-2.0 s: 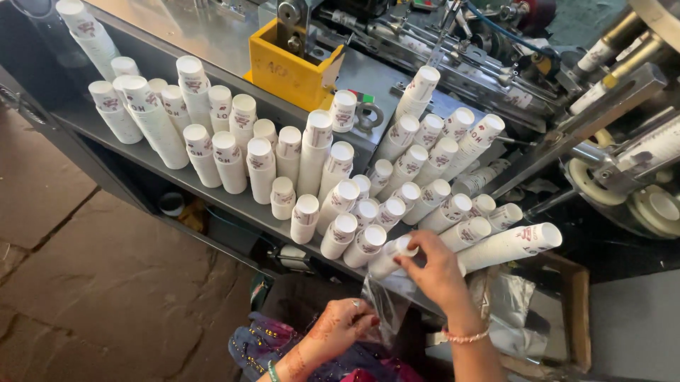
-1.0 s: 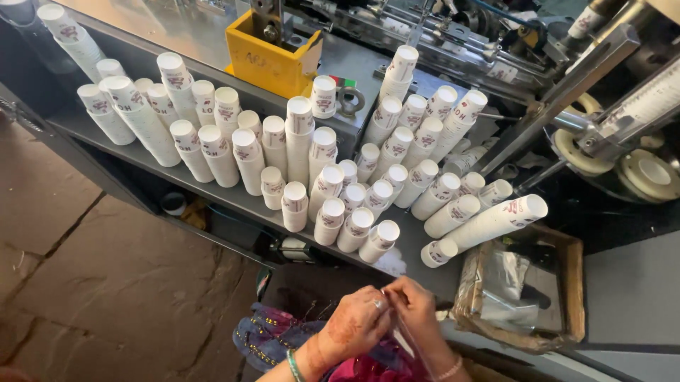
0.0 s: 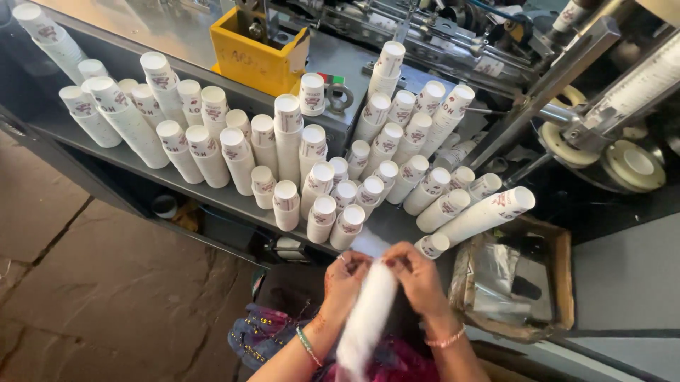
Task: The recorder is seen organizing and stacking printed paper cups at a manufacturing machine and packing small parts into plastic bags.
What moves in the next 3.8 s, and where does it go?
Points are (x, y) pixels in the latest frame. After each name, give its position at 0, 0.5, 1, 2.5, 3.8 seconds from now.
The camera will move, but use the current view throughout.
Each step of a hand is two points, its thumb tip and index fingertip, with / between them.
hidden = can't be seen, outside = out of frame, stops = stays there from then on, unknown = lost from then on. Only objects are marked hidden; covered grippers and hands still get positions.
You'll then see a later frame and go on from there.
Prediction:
stack of printed paper cups: (369, 310) (402, 354) hidden hidden hidden
clear plastic sleeve bag: (364, 324) (399, 365) hidden hidden hidden
stack of printed paper cups: (369, 194) (369, 194) (369, 194) (377, 196) (376, 237)
clear plastic sleeve bag: hidden hidden hidden (377, 338) (400, 316)
left hand: (368, 267)/(369, 262) (411, 334)/(405, 319) (401, 313)/(401, 314) (376, 308)/(371, 311) (391, 307)/(384, 304)
right hand: (387, 262)/(386, 262) (410, 333)/(419, 318) (525, 301)/(522, 294) (382, 201)/(383, 188) (389, 273)/(392, 275)

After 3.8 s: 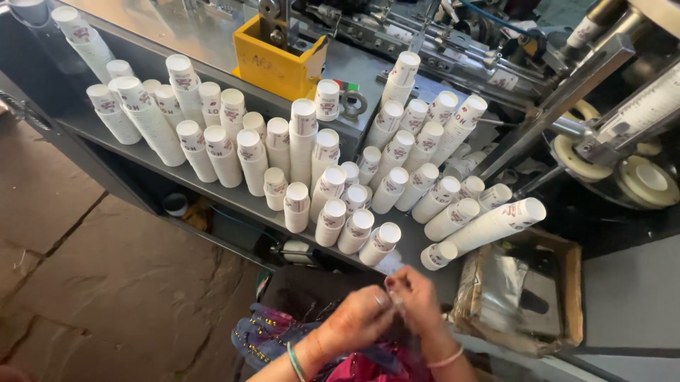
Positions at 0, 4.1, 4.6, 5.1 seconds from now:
long stack of printed paper cups: hidden hidden (385, 266) (436, 246)
left hand: (393, 312)/(386, 309) (330, 288)/(328, 296) (302, 213)/(346, 205) (396, 279)/(388, 257)
right hand: (392, 279)/(395, 281) outside (431, 307)/(431, 276) (459, 262)/(464, 219)

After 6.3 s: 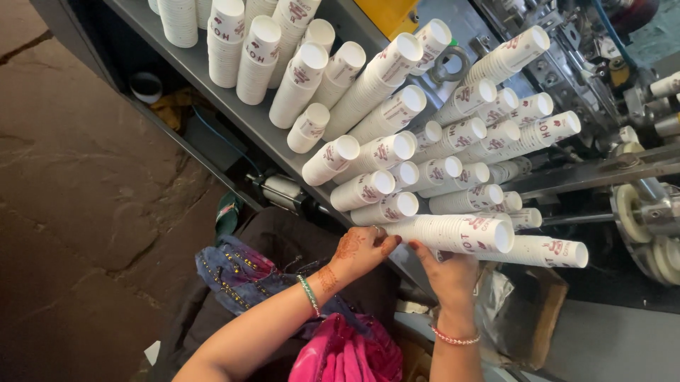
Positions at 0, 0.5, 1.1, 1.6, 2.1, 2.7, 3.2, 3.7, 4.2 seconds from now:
long stack of printed paper cups: (448, 232) (512, 256) (343, 303) (349, 306) (355, 301) (359, 288) (405, 229) (413, 228) (417, 222)
left hand: (399, 240)/(386, 244) (393, 231)/(379, 243) (368, 278)/(364, 291) (359, 294)/(364, 309) (326, 332)/(341, 316) (359, 264)/(364, 289) (364, 242)/(360, 256) (390, 233)/(382, 245) (399, 234)/(392, 244)
right hand: (412, 244)/(427, 231) (453, 246)/(468, 230) (382, 272)/(380, 269) (346, 293)/(356, 280) (364, 279)/(372, 268) (374, 292)/(370, 263) (381, 239)/(391, 232) (413, 246)/(426, 228) (413, 228)/(440, 219)

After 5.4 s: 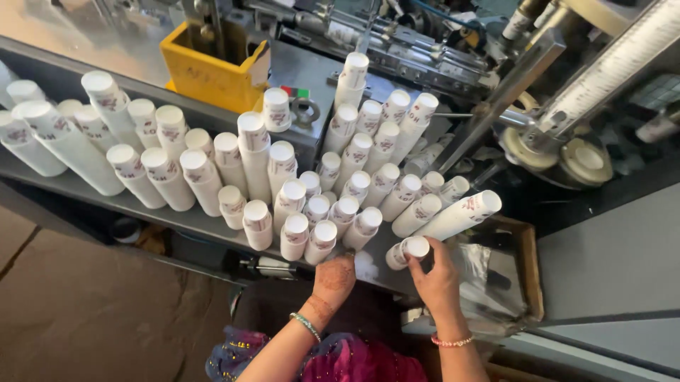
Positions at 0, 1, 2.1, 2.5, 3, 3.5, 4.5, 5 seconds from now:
tall leaning stack of paper cups: (459, 218) (464, 217) (422, 260) (453, 250) (450, 251) (439, 254) (404, 253) (388, 234)
left hand: (350, 260)/(350, 262) (363, 318)/(360, 319) (391, 270)/(378, 235) (381, 278)/(371, 246) (375, 283)/(365, 256) (370, 291)/(362, 261) (367, 279)/(352, 253) (340, 265)/(333, 271)
right hand: (409, 254)/(425, 239) (469, 212)/(494, 192) (396, 270)/(409, 241) (420, 252)/(433, 238) (409, 265)/(419, 242) (370, 285)/(375, 261) (369, 279)/(373, 252) (370, 255)/(383, 237)

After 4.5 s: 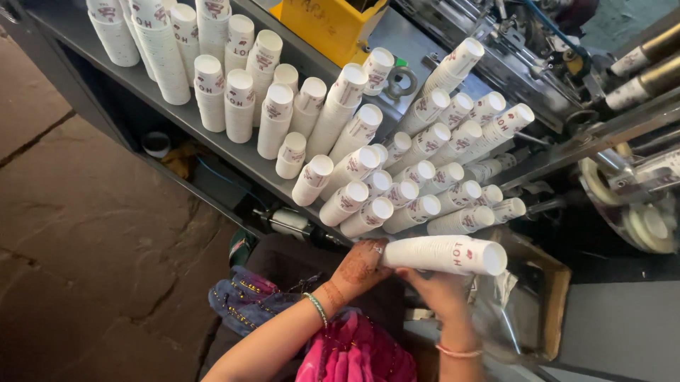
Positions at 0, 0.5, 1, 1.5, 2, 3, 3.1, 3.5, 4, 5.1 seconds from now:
tall leaning stack of paper cups: (443, 255) (431, 231) (437, 231) (465, 241) (492, 272) (404, 232) (404, 233) (424, 235) (444, 258) (425, 247)
medium stack of paper cups: (312, 180) (312, 180) (312, 180) (312, 180) (312, 180) (312, 180) (312, 180) (312, 180) (312, 180) (386, 253)
left hand: (394, 271)/(387, 241) (372, 249)/(363, 253) (394, 251)/(383, 253) (392, 250)/(384, 259) (396, 251)/(387, 252) (386, 249)/(376, 253) (391, 251)/(380, 257) (394, 250)/(390, 253) (393, 257)/(390, 254) (380, 268)/(375, 245)
right hand: (399, 271)/(410, 246) (410, 247)/(427, 234) (415, 249)/(428, 233) (425, 246)/(438, 229) (444, 274)/(467, 251) (411, 251)/(427, 230) (408, 250)/(423, 227) (419, 247)/(447, 232) (434, 271)/(457, 251) (414, 266)/(435, 238)

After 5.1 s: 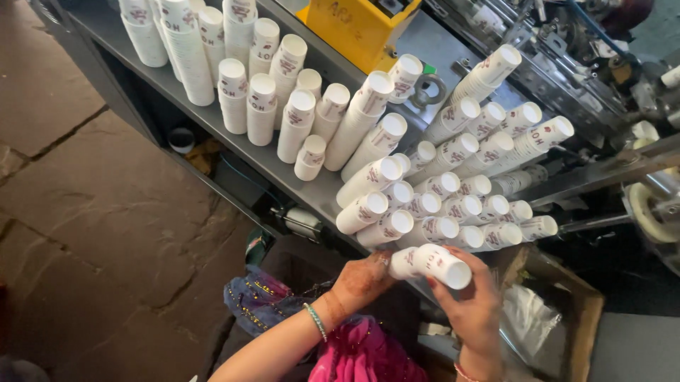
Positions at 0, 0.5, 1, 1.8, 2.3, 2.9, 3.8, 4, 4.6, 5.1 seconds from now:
tall leaning stack of paper cups: (443, 266) (431, 250) (476, 294) (485, 290) (449, 275) (426, 254) (446, 254) stops
medium stack of paper cups: (402, 264) (399, 253) (429, 233) stops
short stack of paper cups: (310, 157) (310, 157) (315, 156) (429, 285) (423, 277) (408, 261) hidden hidden hidden hidden
single printed paper cup: (445, 274) (445, 274) (445, 274) (445, 274) (445, 274) (445, 274) (452, 272) (455, 277) (464, 272) (464, 272)
tall stack of HOT paper cups: (537, 141) (537, 141) (537, 141) (537, 141) (537, 141) (537, 141) (537, 141) (537, 141) (537, 141) (606, 145)
left hand: (395, 278)/(391, 254) (385, 263)/(377, 268) (320, 169)/(302, 155) (413, 305)/(408, 271) (397, 262)/(391, 262) (411, 242)/(425, 226) (391, 275)/(408, 266) (387, 272)/(394, 267) (395, 279)/(389, 282) (384, 277)/(387, 276)
right hand: (431, 280)/(455, 252) (426, 266)/(450, 242) (465, 309)/(497, 286) (447, 305)/(469, 281) (410, 290)/(430, 273) (397, 274)/(413, 254) (461, 279)/(465, 267) (467, 281)/(475, 275) (545, 143)/(571, 142) (582, 150)/(620, 134)

